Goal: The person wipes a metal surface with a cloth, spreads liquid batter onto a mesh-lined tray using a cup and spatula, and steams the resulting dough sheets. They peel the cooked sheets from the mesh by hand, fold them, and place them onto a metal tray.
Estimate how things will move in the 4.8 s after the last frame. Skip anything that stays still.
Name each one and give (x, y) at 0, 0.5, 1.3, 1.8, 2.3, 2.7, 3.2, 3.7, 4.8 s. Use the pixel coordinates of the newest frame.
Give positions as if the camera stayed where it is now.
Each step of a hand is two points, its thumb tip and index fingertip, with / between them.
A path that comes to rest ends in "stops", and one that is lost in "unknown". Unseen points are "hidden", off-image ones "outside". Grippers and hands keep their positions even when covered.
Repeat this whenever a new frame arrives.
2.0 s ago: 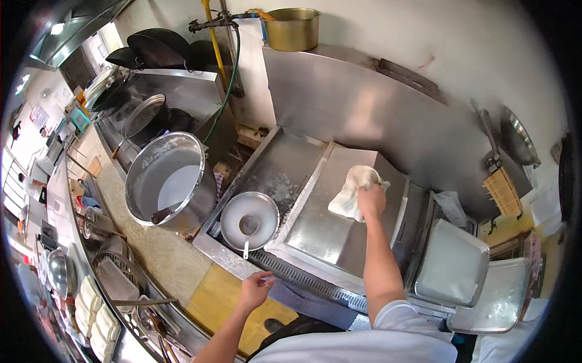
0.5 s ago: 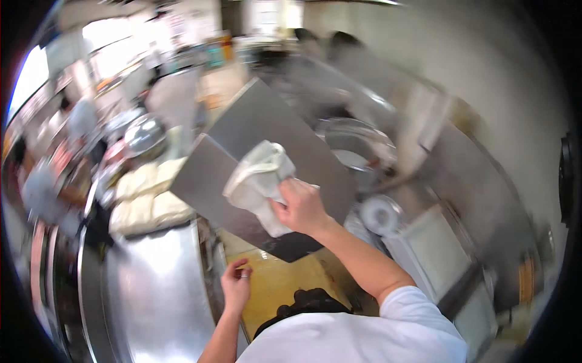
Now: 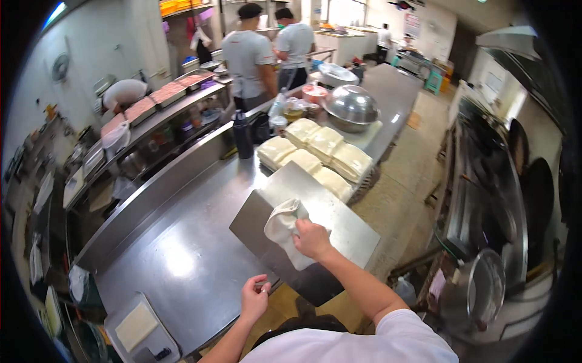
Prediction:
square steel steamer lid: (305, 231) (275, 230) (271, 220) stops
small white towel: (287, 231) (264, 217) (269, 210) stops
left hand: (267, 285)/(265, 278) (254, 291)/(249, 287) (287, 285)/(288, 280) (329, 356)/(333, 352) outside outside outside outside outside
right hand: (294, 236)/(299, 229) (267, 214)/(271, 209) (307, 289)/(312, 282) (329, 362)/(339, 358) outside unknown

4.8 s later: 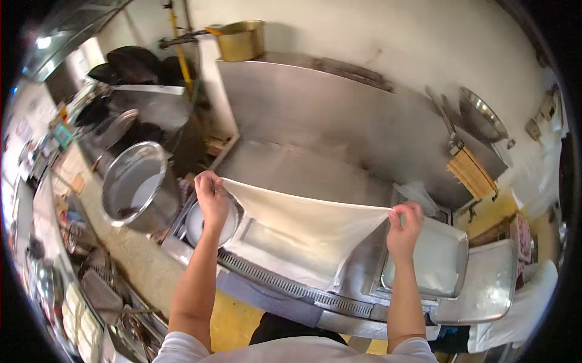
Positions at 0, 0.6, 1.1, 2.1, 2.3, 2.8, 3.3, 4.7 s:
white mesh steaming cloth: (298, 234) (209, 340) hidden hidden hidden outside outside outside
steamed dough sheet: (298, 227) outside hidden hidden hidden outside stops
left hand: (216, 183)/(215, 181) (118, 359)/(117, 361) unknown
right hand: (390, 213)/(395, 213) (251, 357)/(261, 362) unknown

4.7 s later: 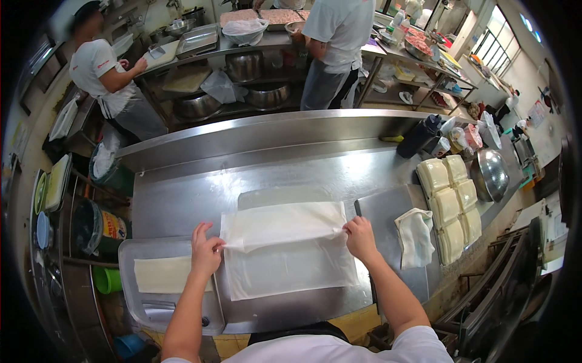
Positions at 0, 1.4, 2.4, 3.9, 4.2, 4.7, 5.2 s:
white mesh steaming cloth: (286, 247) (312, 315) hidden hidden hidden hidden hidden
left hand: (219, 250)/(222, 247) outside outside outside outside unknown
right hand: (348, 233)/(345, 231) outside outside outside unknown

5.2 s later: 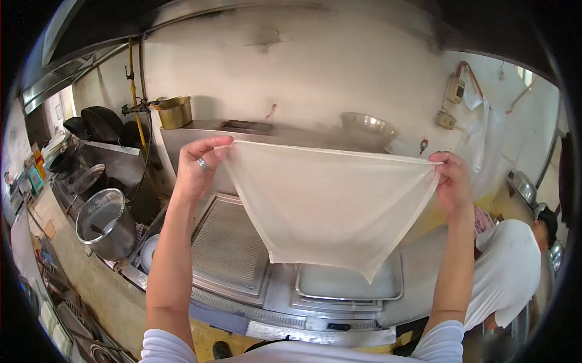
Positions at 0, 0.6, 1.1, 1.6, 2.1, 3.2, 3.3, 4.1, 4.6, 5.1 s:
white mesh steaming cloth: (329, 204) (180, 216) (153, 212) (181, 253) (222, 277) (230, 253) (232, 252) (228, 245) stops
left hand: (224, 148)/(229, 141) (126, 161)/(128, 161) (105, 160)/(111, 159) (143, 205)/(145, 206) (194, 235)/(192, 234) (206, 207)/(205, 203) (205, 208)/(205, 203) (204, 213)/(212, 206) (185, 273)/(190, 266) (193, 270)/(199, 262)
right hand: (437, 167)/(434, 160) (277, 172)/(280, 172) (234, 199)/(238, 199) (262, 256)/(265, 256) (280, 257)/(282, 258) (273, 231)/(278, 225) (263, 233)/(273, 227) (187, 261)/(190, 261) (206, 277)/(205, 276) (298, 282)/(303, 281)

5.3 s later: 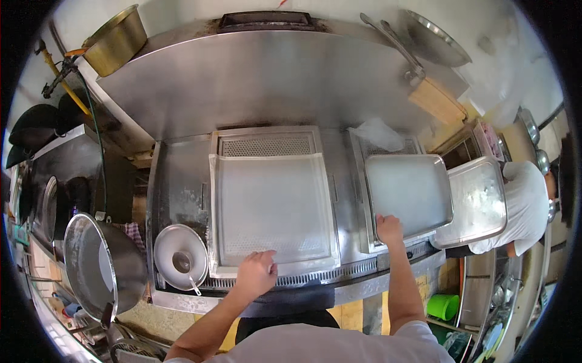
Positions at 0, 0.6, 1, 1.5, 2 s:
left hand: (272, 266)/(272, 254) (267, 282)/(267, 272) (247, 287)/(247, 278) (239, 308)/(237, 300) (243, 316)/(237, 308)
right hand: (380, 216)/(383, 222) (317, 161)/(327, 144) (329, 249)/(343, 225) (235, 256)/(236, 259) (301, 258)/(303, 252)

